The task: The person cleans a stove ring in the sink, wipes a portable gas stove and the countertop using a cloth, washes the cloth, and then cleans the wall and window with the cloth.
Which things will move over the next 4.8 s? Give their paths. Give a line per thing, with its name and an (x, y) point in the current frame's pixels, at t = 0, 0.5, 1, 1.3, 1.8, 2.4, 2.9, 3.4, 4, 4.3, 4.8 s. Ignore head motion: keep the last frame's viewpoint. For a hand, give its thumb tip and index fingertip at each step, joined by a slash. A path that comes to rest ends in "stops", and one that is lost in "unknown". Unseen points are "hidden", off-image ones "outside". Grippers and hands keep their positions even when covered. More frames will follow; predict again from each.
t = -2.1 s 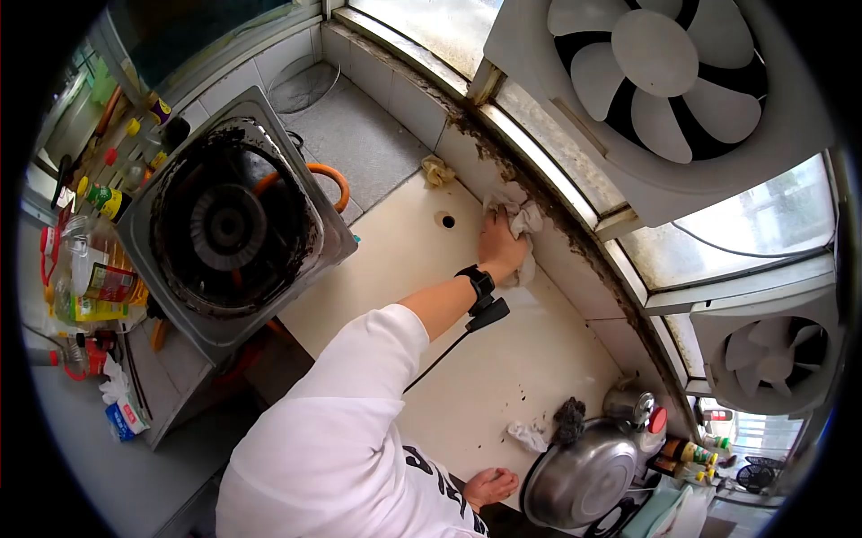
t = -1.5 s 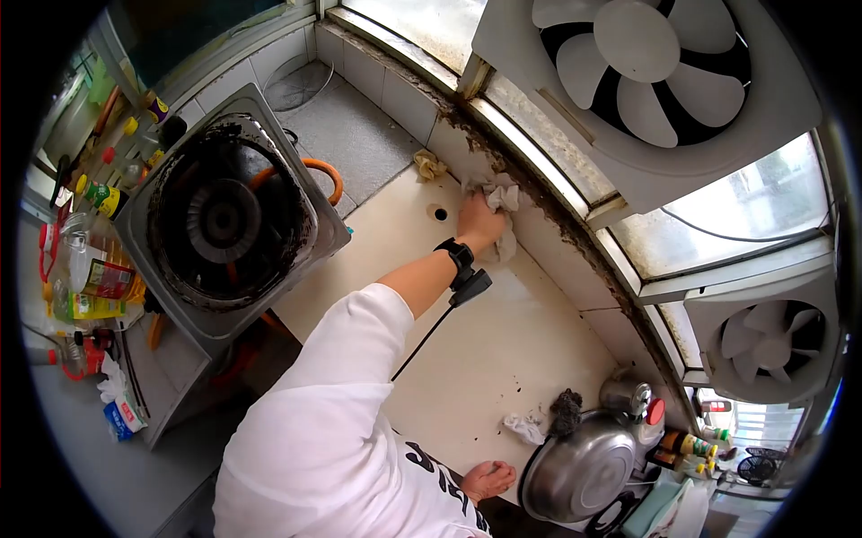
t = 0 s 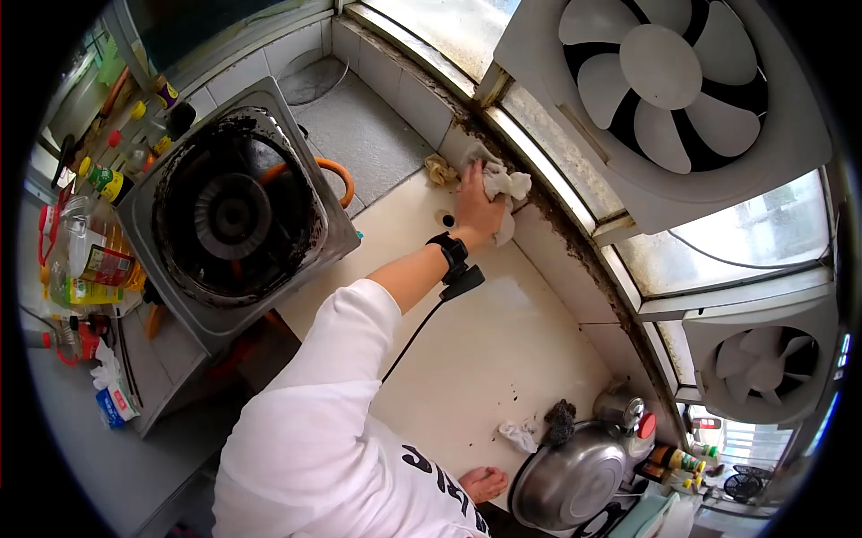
white cleaning cloth: (502, 187) (496, 176) (504, 204) (466, 145) (490, 190) (447, 152) (489, 190) (554, 314) (569, 273) (565, 273) (613, 362)
crumpled yellowish rag: (439, 171) (439, 171) (439, 171) (439, 171) (439, 171) (468, 236) (495, 301) (523, 372) stops
left hand: (501, 188)/(478, 155) (498, 183)/(477, 151) (497, 206)/(482, 176) (468, 144)/(445, 120) (486, 194)/(470, 170) (451, 153)/(434, 143) (485, 182)/(486, 170) (545, 316)/(547, 298) (573, 279)/(556, 252) (569, 263)/(556, 242) (625, 342)/(609, 332)

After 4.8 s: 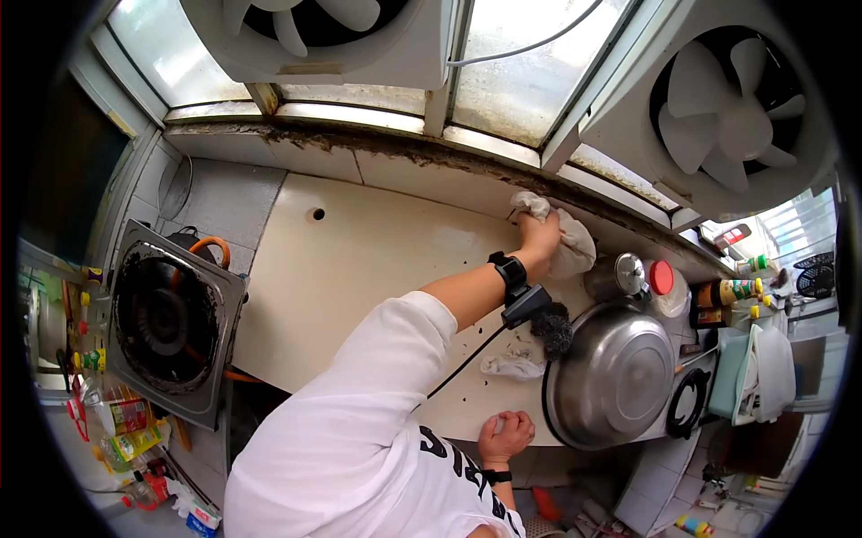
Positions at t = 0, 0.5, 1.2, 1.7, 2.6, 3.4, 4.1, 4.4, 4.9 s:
white cleaning cloth: (563, 235) (577, 236) (606, 242) (614, 237) (522, 224) (463, 206) (346, 111) (376, 127) (393, 128)
left hand: (557, 207)/(540, 207) (582, 226)/(566, 218) (609, 240)/(600, 237) (612, 237)/(608, 225) (511, 201)/(514, 209) (444, 184)/(456, 196) (358, 125)/(351, 110) (366, 144)/(366, 120) (390, 146)/(395, 136)

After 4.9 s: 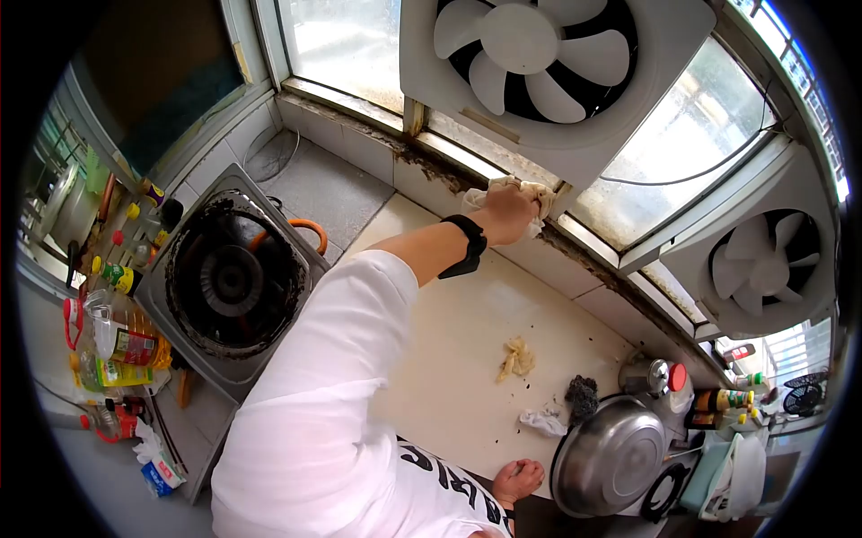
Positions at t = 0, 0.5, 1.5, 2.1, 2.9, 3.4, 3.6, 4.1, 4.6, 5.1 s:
white cleaning cloth: (525, 199) (514, 189) (562, 213) (420, 141) (433, 147) (442, 143) (488, 158) (471, 159) (461, 159) (476, 157)
left hand: (519, 214)/(523, 206) (516, 210)/(518, 196) (549, 225)/(550, 215) (419, 150)/(410, 123) (431, 152)/(429, 143) (441, 133)/(423, 114) (509, 165)/(499, 147) (469, 129)/(454, 122) (461, 133)/(452, 124) (492, 166)/(492, 148)

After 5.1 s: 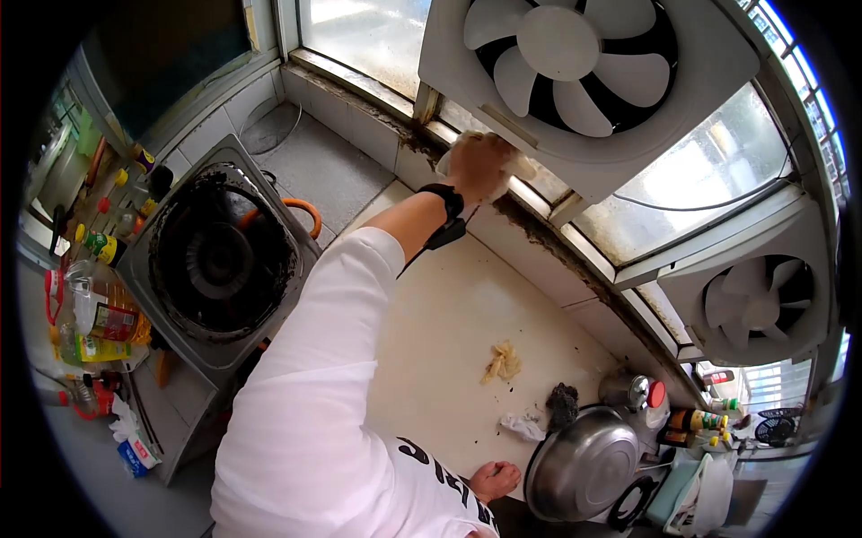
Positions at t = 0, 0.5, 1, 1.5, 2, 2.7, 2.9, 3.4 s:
white cleaning cloth: (488, 155) (515, 178) (498, 171) (451, 142) (464, 146) (462, 183) (397, 130) (350, 91)
left hand: (503, 167)/(505, 148) (528, 187)/(529, 171) (539, 180)/(526, 154) (486, 152)/(493, 135) (451, 151)/(451, 135) (456, 187)/(451, 170) (394, 132)/(385, 118) (361, 97)/(369, 82)

